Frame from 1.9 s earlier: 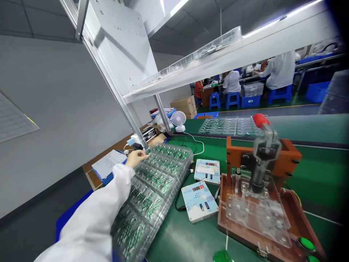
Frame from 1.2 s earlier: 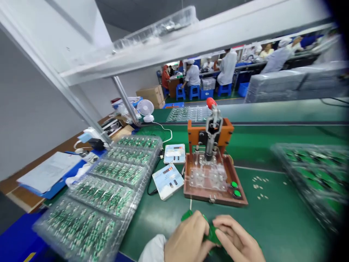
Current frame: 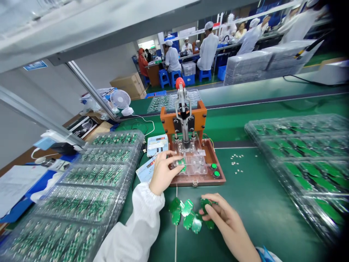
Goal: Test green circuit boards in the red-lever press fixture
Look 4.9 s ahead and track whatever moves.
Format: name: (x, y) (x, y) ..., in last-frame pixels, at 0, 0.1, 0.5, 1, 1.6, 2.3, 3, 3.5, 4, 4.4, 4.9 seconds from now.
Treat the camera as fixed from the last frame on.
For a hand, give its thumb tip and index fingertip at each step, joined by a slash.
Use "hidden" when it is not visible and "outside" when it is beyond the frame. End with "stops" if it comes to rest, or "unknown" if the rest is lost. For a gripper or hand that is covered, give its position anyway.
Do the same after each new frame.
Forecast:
red-handled press lever: (180, 83) (180, 83) (180, 83) (180, 83) (180, 83) (153, 132) (180, 137) (183, 137) stops
long green circuit board: (206, 206) (205, 205) (209, 183) (194, 167) stops
left hand: (181, 166)/(182, 158) (181, 166)/(182, 159) (181, 166)/(183, 159) (170, 169)/(168, 159) (194, 196)/(195, 198) (202, 208)/(204, 205) (195, 202)/(191, 203) (160, 177)/(163, 149) (160, 178)/(160, 149) (155, 180)/(157, 150) (156, 182)/(157, 151)
right hand: (207, 204)/(201, 199) (207, 204)/(203, 195) (211, 181)/(210, 177) (196, 161)/(193, 157) (212, 124)/(216, 119) (174, 125)/(144, 104) (190, 164)/(172, 155) (193, 164)/(173, 158) stops

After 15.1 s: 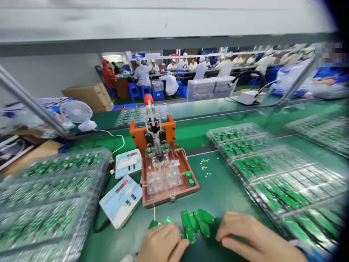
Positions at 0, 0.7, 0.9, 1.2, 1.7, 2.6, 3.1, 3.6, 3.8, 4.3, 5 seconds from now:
red-handled press lever: (148, 99) (148, 99) (148, 99) (148, 99) (148, 99) (148, 99) (148, 99) (147, 89) (148, 115) (157, 151) (157, 152)
long green circuit board: (206, 216) (206, 216) (206, 219) (207, 220) (171, 180) (173, 179) (167, 184) stops
short green circuit board: (154, 225) (154, 225) (154, 225) (154, 225) (152, 235) (157, 183) stops
left hand: (183, 237)/(176, 249) (143, 248)/(156, 234) (145, 246)/(155, 235) (151, 244)/(156, 237) (153, 243)/(156, 235) (158, 187)/(159, 181) (177, 213)/(179, 213) (189, 224)/(192, 216) (189, 224)/(192, 216) (190, 221)/(192, 216) (137, 189)/(136, 172)
right hand: (222, 240)/(220, 248) (221, 224)/(199, 210) (216, 223)/(200, 213) (213, 224)/(204, 215) (173, 183)/(170, 177) (173, 186)/(170, 180) (189, 153)/(186, 152) (135, 66)/(133, 80) (144, 110)/(124, 83) (165, 174)/(145, 172) (165, 178)/(152, 166)

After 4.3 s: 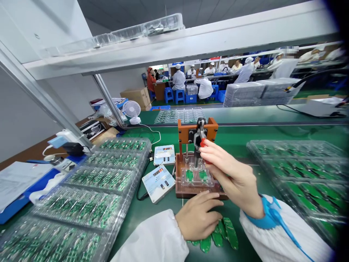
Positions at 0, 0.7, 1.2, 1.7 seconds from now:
left hand: (218, 221)/(220, 219) (170, 176)/(170, 162) (166, 186)/(168, 159) (162, 190)/(163, 159)

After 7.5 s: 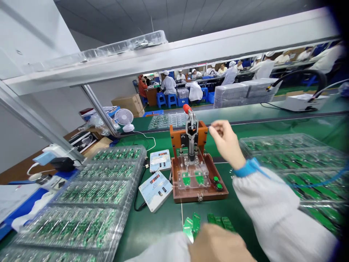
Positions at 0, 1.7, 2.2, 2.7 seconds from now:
long green circuit board: (200, 178) outside (337, 169) hidden
right hand: (208, 129)/(208, 128) outside (325, 164)/(329, 165) (289, 208)/(304, 236)

